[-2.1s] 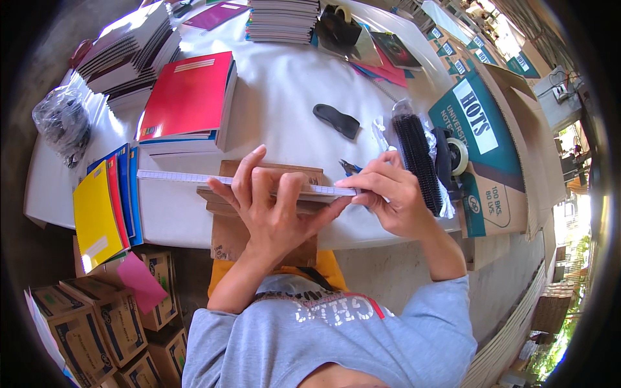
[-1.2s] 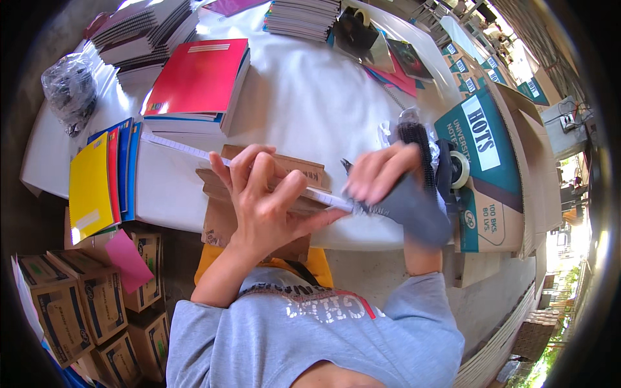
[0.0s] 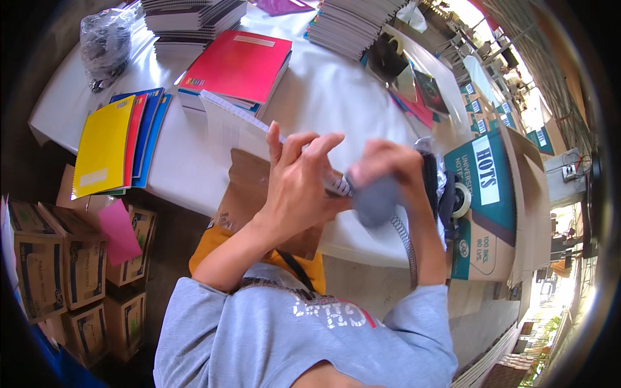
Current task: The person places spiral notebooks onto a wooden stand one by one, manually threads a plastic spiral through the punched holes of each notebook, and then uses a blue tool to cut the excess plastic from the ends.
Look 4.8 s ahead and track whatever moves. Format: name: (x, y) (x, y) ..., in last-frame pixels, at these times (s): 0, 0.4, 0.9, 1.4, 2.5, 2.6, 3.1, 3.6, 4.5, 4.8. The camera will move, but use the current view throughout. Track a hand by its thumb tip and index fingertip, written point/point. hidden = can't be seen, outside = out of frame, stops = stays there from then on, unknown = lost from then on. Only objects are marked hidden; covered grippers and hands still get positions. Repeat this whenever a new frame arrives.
white notebook: (267, 150) (297, 155) (303, 154) (301, 160) (303, 158) (293, 158) (284, 160) (282, 166) (276, 148) (275, 158)
black plastic spiral coil: (401, 228) (391, 199) (379, 180) (354, 180) (324, 152) (332, 176) (312, 170) (301, 176) (332, 179) (330, 187)
black rubber pad: (376, 199) (411, 185) (348, 142) (327, 125) (278, 98) (298, 155) (243, 116) (240, 120) (354, 125) (354, 125)
blue cutting pliers: (366, 210) (366, 210) (366, 210) (366, 210) (366, 210) (366, 210) (366, 210) (365, 199) (365, 190) (383, 220)
left hand: (364, 210)/(340, 140) (325, 171)/(280, 137) (317, 167)/(276, 132) (313, 175)/(273, 138) (272, 147)/(224, 111) (270, 146)/(218, 104) (259, 147)/(210, 103) (257, 156)/(209, 103) (307, 213)/(305, 198) (308, 224)/(310, 209)
right hand: (369, 171)/(363, 166) (360, 156)/(362, 146) (347, 147)/(341, 141) (332, 136)/(328, 124) (294, 112)/(278, 104) (288, 114)/(276, 106) (255, 115)/(241, 109) (251, 127)/(241, 115) (355, 204)/(376, 188) (367, 233)/(388, 214)

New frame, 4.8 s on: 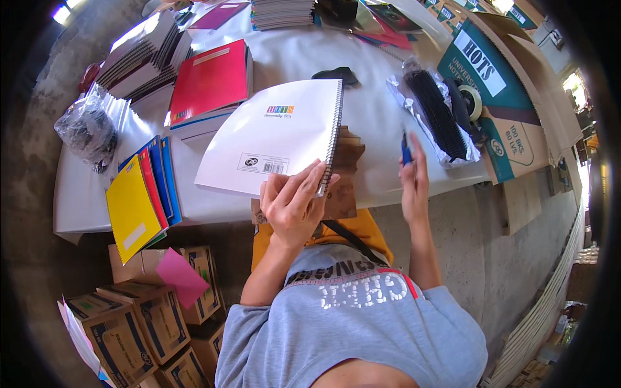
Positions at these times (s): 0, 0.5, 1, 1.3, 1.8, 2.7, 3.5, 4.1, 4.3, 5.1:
white notebook: (277, 138) (278, 137) (217, 109) (118, 206) (133, 211) stops
black plastic spiral coil: (334, 138) (336, 138) (161, 120) (89, 231) (110, 228) (110, 228) (110, 228) (110, 228) (110, 228) hidden
blue cutting pliers: (406, 150) (362, 208) (400, 165) (391, 129) stops
red notebook: (210, 82) (210, 82) (210, 82) (210, 82) (210, 82) (213, 44) (305, 153) (256, 54) (256, 55) (291, 118)
wooden stand: (338, 179) (338, 179) (338, 179) (338, 179) (313, 162) (300, 157) stops
left hand: (330, 179)/(322, 164) (324, 186)/(322, 167) (138, 206)/(136, 196) (106, 258)/(109, 257) (199, 140)/(164, 130) (190, 107)/(155, 103) (269, 182)/(253, 169) (239, 134)/(223, 130) (241, 134)/(225, 128) (256, 144)/(200, 123)
right hand: (393, 166)/(404, 140) (355, 227)/(352, 194) (398, 178)/(394, 154) (390, 135)/(393, 119) (350, 146)/(338, 126) (262, 19)/(259, 14) (350, 164)/(359, 142) (346, 69)/(349, 58) (343, 71)/(347, 60) (415, 96)/(423, 84)

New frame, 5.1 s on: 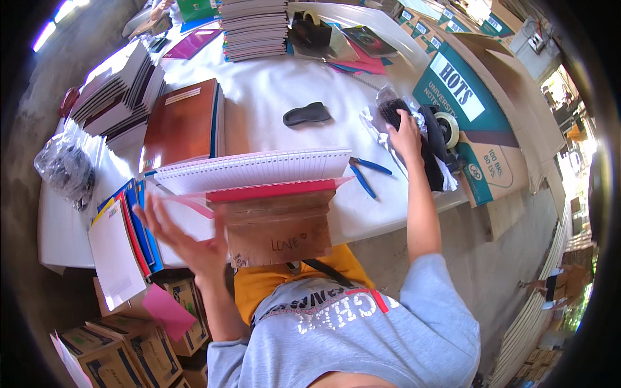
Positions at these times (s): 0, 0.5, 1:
left hand: (225, 204)/(168, 190) (349, 167)/(321, 128) (342, 171)/(313, 139)
right hand: (388, 127)/(396, 113) (383, 130)/(388, 126) (399, 122)/(396, 112)

